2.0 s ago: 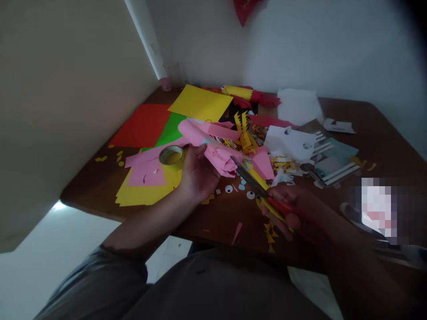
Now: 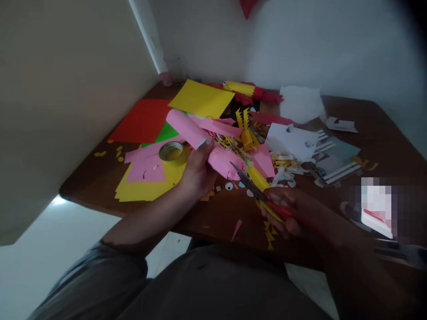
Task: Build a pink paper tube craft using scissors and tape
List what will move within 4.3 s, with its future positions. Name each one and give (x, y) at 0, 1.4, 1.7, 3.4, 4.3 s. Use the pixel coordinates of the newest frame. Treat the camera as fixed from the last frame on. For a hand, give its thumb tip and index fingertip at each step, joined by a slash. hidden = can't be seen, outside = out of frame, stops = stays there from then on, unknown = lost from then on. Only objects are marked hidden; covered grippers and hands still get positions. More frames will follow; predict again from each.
pink paper tube: (204, 145) (208, 139) (210, 139) (216, 142) (217, 146)
left hand: (212, 132)/(216, 141) (210, 134)/(219, 138) (206, 127)/(220, 139) (218, 130)/(229, 143) (222, 136)/(232, 151)
right hand: (273, 218)/(266, 218) (274, 205)/(264, 210) (280, 217)/(264, 215) (274, 215)/(266, 210) (263, 230)/(265, 209)

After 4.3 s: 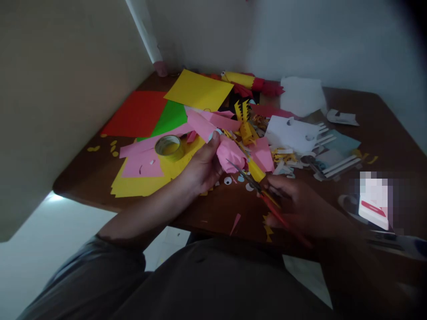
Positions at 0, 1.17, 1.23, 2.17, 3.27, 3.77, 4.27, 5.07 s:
pink paper tube: (215, 139) (215, 137) (215, 137) hidden (218, 127) (220, 131) (236, 151) (243, 164)
scissors with red and yellow handles: (264, 195) (262, 192) (261, 191) (260, 197) (276, 162) (280, 160) (290, 154) (290, 154)
right hand: (261, 224)/(264, 203) (256, 209)/(263, 204) (256, 213)/(263, 204) (258, 219)/(267, 205) (281, 162)/(284, 160) (281, 166)/(284, 164) (257, 179)/(256, 165) (284, 165)/(274, 159)

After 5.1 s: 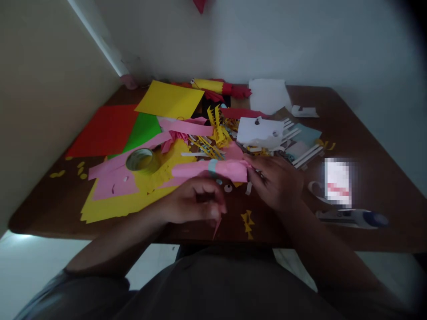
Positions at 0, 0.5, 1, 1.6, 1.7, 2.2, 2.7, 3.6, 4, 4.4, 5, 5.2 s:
pink paper tube: (211, 170) (211, 185) (207, 183) (206, 174) (207, 174) (209, 176) (208, 178) (208, 174) (212, 176) (215, 180) stops
left hand: (224, 207)/(223, 207) (225, 195)/(223, 172) (218, 191)/(218, 170) (213, 181)/(213, 161) (214, 181)/(214, 161) (215, 182)/(217, 162) (223, 193)/(220, 160) (219, 189)/(220, 156) (215, 185)/(225, 165) (217, 189)/(229, 170) (217, 192)/(230, 175) (218, 196)/(228, 178)
right hand: (249, 165)/(238, 161) (243, 175)/(231, 172) (242, 171)/(232, 169) (229, 181)/(227, 174) (231, 181)/(230, 175) (235, 181)/(233, 182) (234, 181)/(232, 180) (233, 179)/(232, 173) (229, 184)/(228, 179) (230, 185)/(233, 184) (232, 183)/(230, 187) (229, 186)/(229, 190)

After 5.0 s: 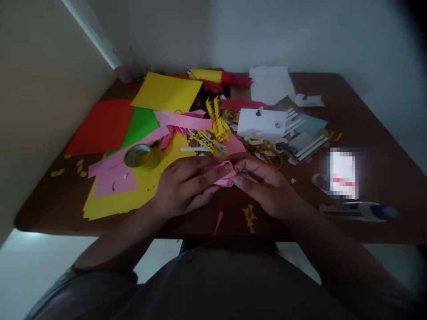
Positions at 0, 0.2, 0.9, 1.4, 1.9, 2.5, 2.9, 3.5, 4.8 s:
pink paper tube: (215, 176) (215, 178) (214, 183) (206, 179) (207, 180) (204, 169) (202, 164) (203, 173) (204, 178)
left hand: (217, 188)/(230, 170) (218, 191)/(229, 173) (222, 198)/(225, 187) (227, 197)/(224, 162) (226, 195)/(224, 164) (217, 175)/(210, 156) (212, 170)/(205, 156) (218, 180)/(213, 163) (224, 190)/(218, 167)
right hand: (232, 178)/(231, 182) (229, 181)/(230, 185) (225, 191)/(227, 191) (229, 179)/(234, 178) (232, 173)/(233, 179) (250, 154)/(247, 146) (261, 161)/(259, 157) (235, 178)/(232, 165) (234, 180)/(233, 181)

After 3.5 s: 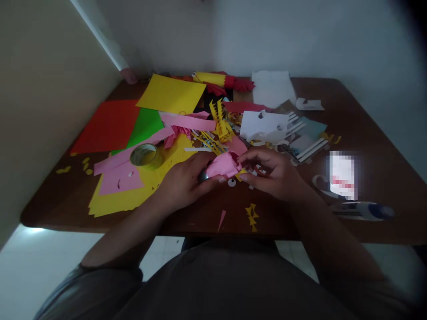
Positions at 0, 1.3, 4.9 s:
pink paper tube: (208, 172) (209, 176) (168, 140)
left hand: (223, 179)/(217, 162) (229, 188)/(222, 166) (191, 155)/(205, 146)
right hand: (239, 177)/(236, 164) (239, 178)/(238, 179) unknown

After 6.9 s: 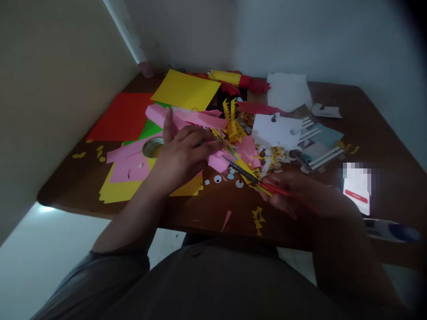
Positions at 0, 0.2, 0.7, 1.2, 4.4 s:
pink paper tube: (187, 136) (187, 137) (185, 138) (185, 141) (196, 164)
left hand: (206, 153)/(223, 145) (206, 154)/(224, 144) (209, 157)/(217, 149) (209, 159)/(219, 155) (215, 171)/(220, 159)
right hand: (265, 190)/(272, 203) (263, 194)/(275, 204) (266, 198)/(275, 206) (266, 206)/(278, 208) unknown

